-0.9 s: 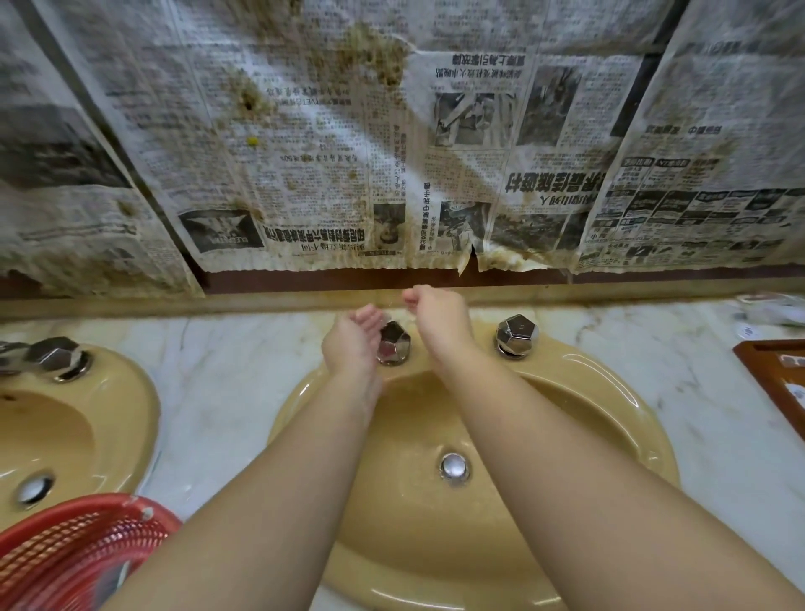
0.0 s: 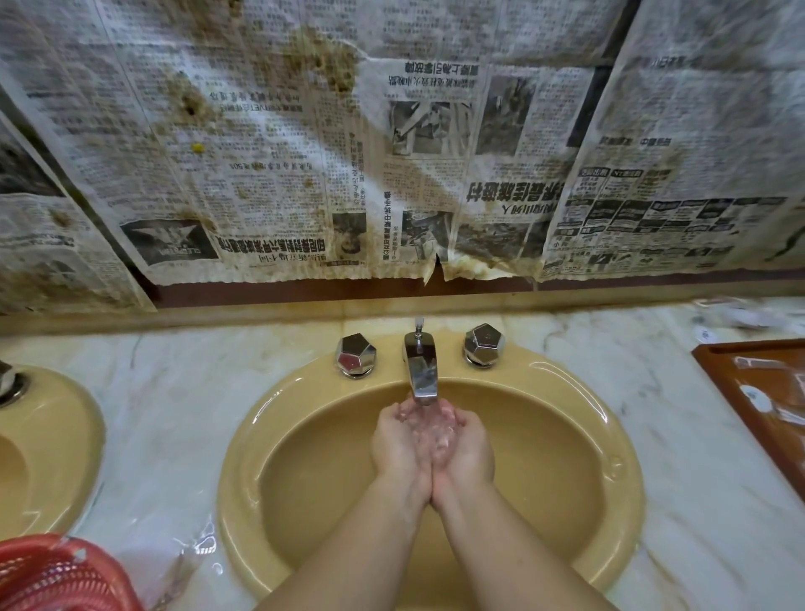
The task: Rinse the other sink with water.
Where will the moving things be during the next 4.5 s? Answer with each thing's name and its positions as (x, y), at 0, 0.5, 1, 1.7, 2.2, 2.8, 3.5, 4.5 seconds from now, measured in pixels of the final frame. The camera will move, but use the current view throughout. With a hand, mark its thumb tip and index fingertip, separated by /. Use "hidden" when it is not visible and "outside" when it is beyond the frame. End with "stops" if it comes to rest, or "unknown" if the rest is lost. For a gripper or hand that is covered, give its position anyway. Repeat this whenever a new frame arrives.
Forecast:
red plastic basket with cleaning supplies: (53, 585) (53, 585) (53, 585) (53, 585) (53, 585) (53, 585) (53, 585) outside
left hand: (405, 406)/(429, 401) (390, 322)/(411, 316) (400, 404)/(420, 400) (426, 365)/(447, 359) (460, 383)/(449, 349) (461, 388)/(444, 337) (417, 463)/(394, 393) outside
right hand: (444, 411)/(430, 401) (436, 320)/(420, 313) (438, 402)/(429, 399) (467, 368)/(454, 360) (475, 352)/(469, 324) (485, 344)/(481, 340) (440, 424)/(469, 389) outside

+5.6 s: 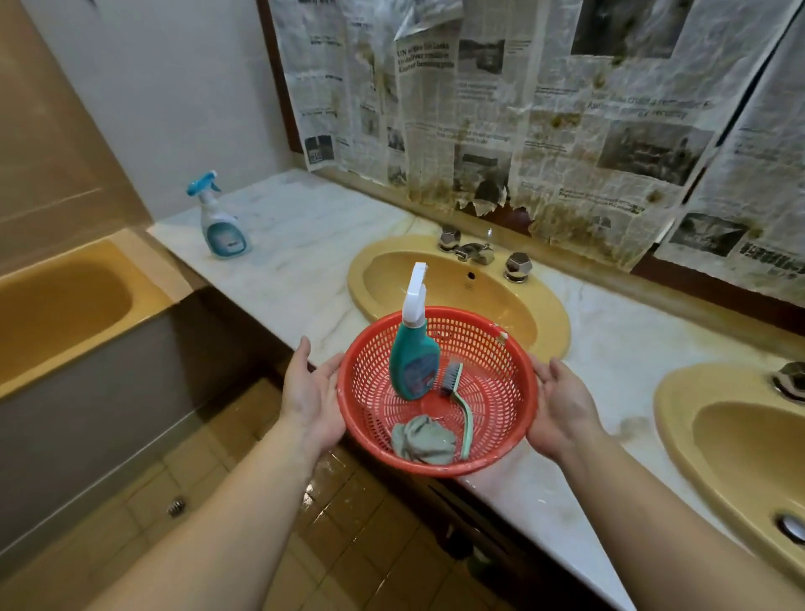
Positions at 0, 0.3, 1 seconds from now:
red plastic basket with cleaning supplies: (436, 391) (387, 365) (347, 284)
left hand: (314, 336)/(358, 356) (252, 310)/(303, 327) (238, 209)/(267, 231)
right hand: (551, 358)/(506, 354) (466, 318)/(435, 321) (390, 216)/(372, 222)

